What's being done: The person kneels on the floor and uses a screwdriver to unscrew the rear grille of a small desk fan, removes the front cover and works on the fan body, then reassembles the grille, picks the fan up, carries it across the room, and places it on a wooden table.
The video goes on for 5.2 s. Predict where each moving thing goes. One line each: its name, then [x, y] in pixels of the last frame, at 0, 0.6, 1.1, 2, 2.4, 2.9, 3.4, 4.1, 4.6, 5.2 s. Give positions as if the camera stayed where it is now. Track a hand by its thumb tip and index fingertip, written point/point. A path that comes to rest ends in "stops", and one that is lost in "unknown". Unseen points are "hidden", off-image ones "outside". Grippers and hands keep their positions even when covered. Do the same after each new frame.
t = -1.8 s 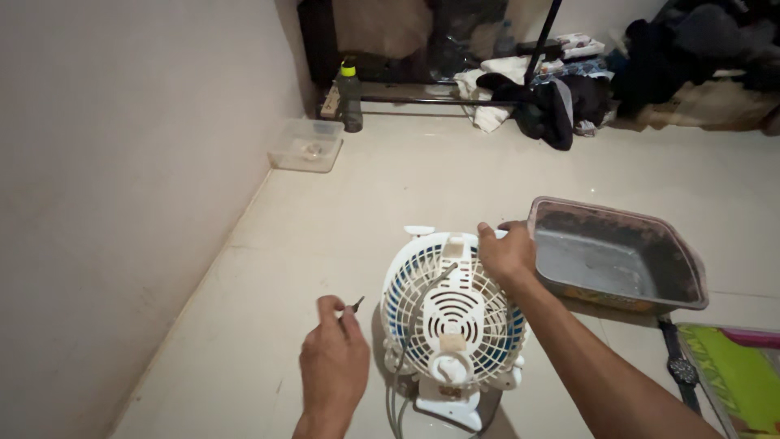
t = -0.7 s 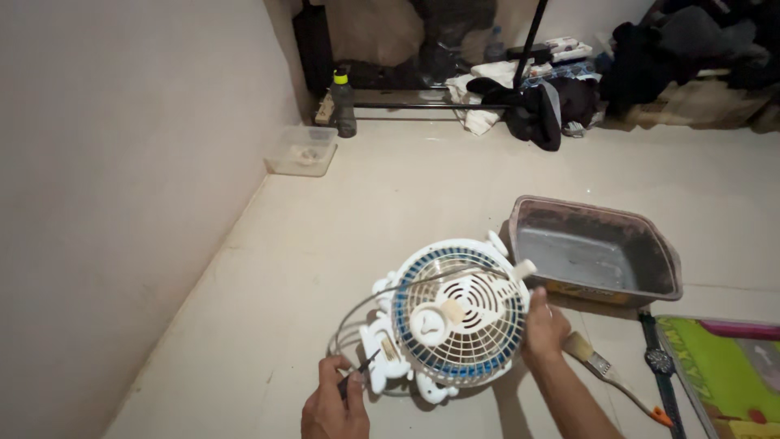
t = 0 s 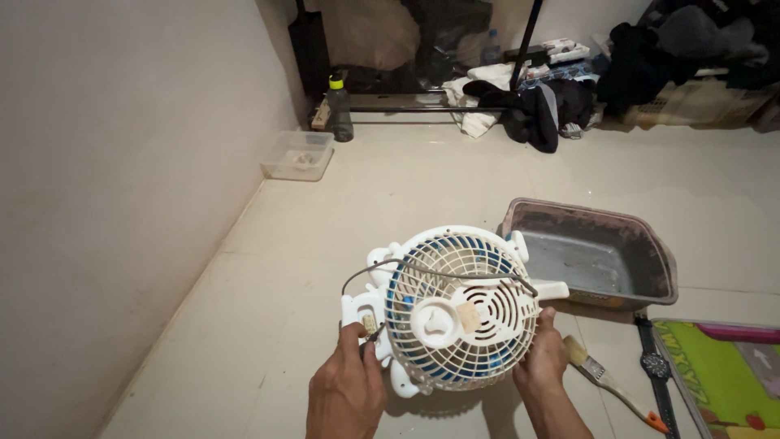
blue and white duck-shaped desk fan: [448, 310] [444, 308] [440, 314] [442, 320] [442, 312] [438, 313] [436, 317] [439, 306] [436, 308] [435, 298]
small black screwdriver: [368, 343] hidden hidden [341, 353] [326, 362] [329, 355] [348, 373] [373, 396] [369, 396] hidden
left hand: [370, 345]/[362, 327] [378, 342]/[368, 336] [372, 341]/[365, 323] [337, 348]/[326, 332] [323, 358]/[310, 342] [338, 354]/[326, 344] [338, 367]/[336, 348] [374, 393]/[365, 370] [371, 393]/[353, 349] [383, 379]/[376, 345]
right hand: [553, 311]/[528, 308] [550, 301]/[532, 302] [546, 303]/[529, 303] [544, 306]/[529, 308] [551, 304]/[527, 305] [548, 303]/[529, 305] [543, 302]/[527, 304] [546, 307]/[519, 303] [545, 307]/[517, 302] [544, 297]/[516, 294]

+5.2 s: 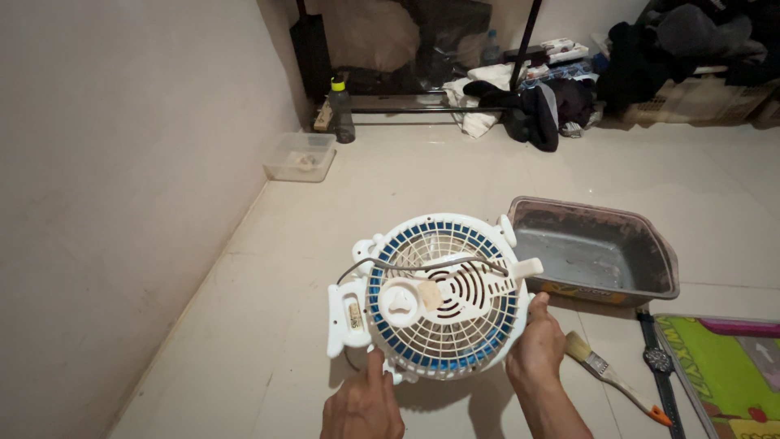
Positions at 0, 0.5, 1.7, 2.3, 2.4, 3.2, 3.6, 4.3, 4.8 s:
blue and white duck-shaped desk fan: [438, 298] [435, 299] [471, 306] [479, 312] [481, 311] [464, 313] [451, 309] [424, 290] [423, 287]
small black screwdriver: hidden hidden [315, 403] [321, 408] [323, 398] [298, 410] stops
left hand: [387, 379]/[379, 345] [386, 388]/[378, 355] [317, 403]/[308, 397] [328, 416]/[307, 394] [331, 401]/[312, 375] [377, 346]/[390, 253] [413, 329]/[419, 268] [441, 274]/[408, 232] [425, 249]/[406, 206]
right hand: [546, 296]/[518, 293] [545, 299]/[519, 296] [584, 308]/[560, 302] [594, 309]/[566, 304] [592, 310]/[565, 304] [511, 310]/[490, 301] [492, 331]/[468, 333] [479, 296]/[490, 270] [450, 263]/[455, 207]

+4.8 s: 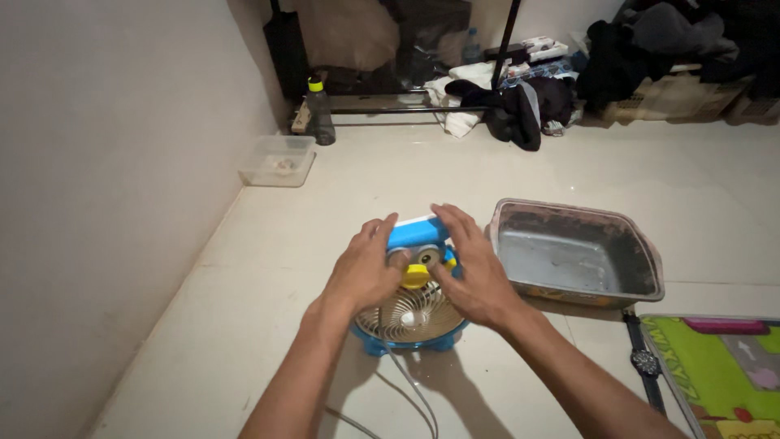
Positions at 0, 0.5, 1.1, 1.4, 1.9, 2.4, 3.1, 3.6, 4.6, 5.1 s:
left hand: [410, 252]/[390, 209] [330, 360]/[329, 357] [364, 412]/[346, 398] [355, 395]/[327, 355] [313, 314]/[275, 261] [348, 353]/[346, 325] [391, 387]/[385, 370] [348, 309]/[346, 306] [346, 336]/[328, 327] [341, 310]/[318, 302]
right hand: [435, 266]/[439, 208] [441, 267]/[472, 207] [441, 266]/[458, 234] [452, 277]/[473, 234] [526, 273]/[560, 212] [496, 278]/[517, 226] [444, 289]/[447, 246] [440, 302]/[442, 250] [459, 317]/[471, 286] [461, 292]/[468, 263]

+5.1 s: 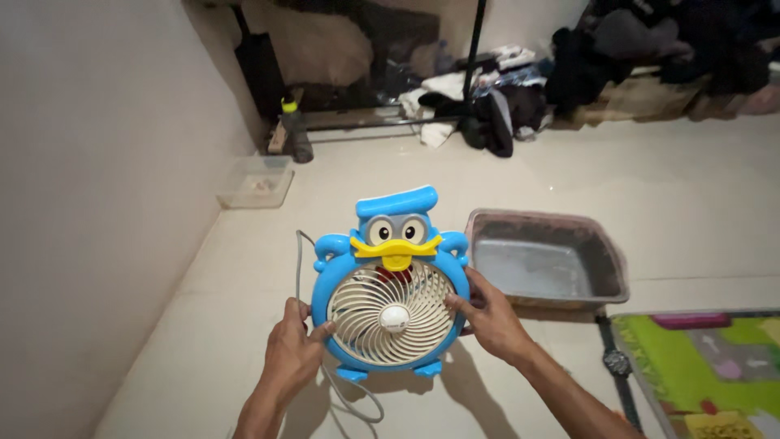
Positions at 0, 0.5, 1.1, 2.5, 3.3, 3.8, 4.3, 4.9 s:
blue and white duck-shaped desk fan: [391, 293] [411, 220] [540, 87] outside outside outside outside outside
left hand: [331, 323]/[307, 316] [340, 265]/[308, 253] [420, 164]/[373, 149] outside outside outside outside outside
right hand: [448, 297]/[454, 268] [482, 229]/[493, 199] [636, 118]/[628, 93] outside outside outside outside outside

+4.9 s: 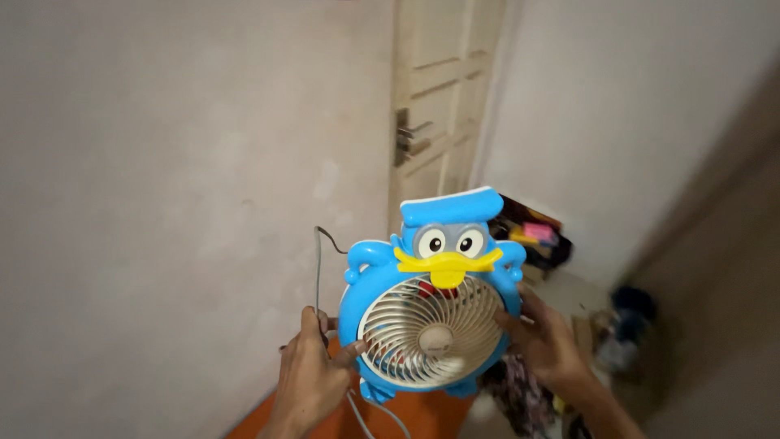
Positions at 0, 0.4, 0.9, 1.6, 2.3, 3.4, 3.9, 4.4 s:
blue and white duck-shaped desk fan: [433, 305] [278, 273] [245, 343] [267, 367] [277, 361] [271, 356] [264, 362] [264, 362]
left hand: [364, 342]/[334, 329] [326, 330]/[297, 320] [306, 354]/[275, 337] [313, 369]/[287, 360] [315, 368]/[292, 364] [310, 369]/[286, 371] [259, 368]/[247, 376] [269, 342]/[271, 341]
right hand: [500, 314]/[498, 288] [452, 295]/[453, 271] [415, 304]/[414, 286] [397, 324]/[396, 288] [397, 321]/[398, 300] [389, 315]/[387, 283] [409, 315]/[415, 291] [342, 340]/[334, 327]

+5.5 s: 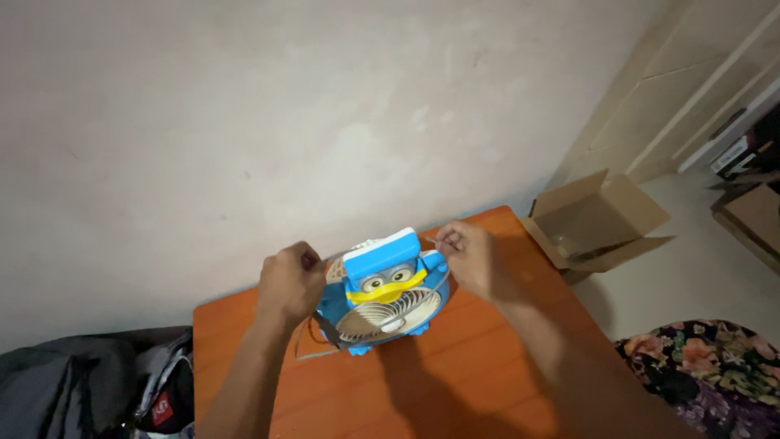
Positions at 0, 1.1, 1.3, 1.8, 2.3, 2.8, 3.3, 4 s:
left hand: [317, 263]/[316, 263] [302, 322]/[272, 282] [297, 326]/[262, 285] [287, 323]/[236, 268] [290, 320]/[233, 260] [296, 314]/[241, 252] [296, 313]/[240, 251] [327, 257]/[288, 189]
right hand: [440, 250]/[440, 245] [469, 280]/[484, 229] [487, 286]/[508, 227] [506, 276]/[529, 201] [508, 265]/[537, 186] [509, 261]/[546, 176] [513, 261]/[547, 175] [480, 234]/[505, 147]

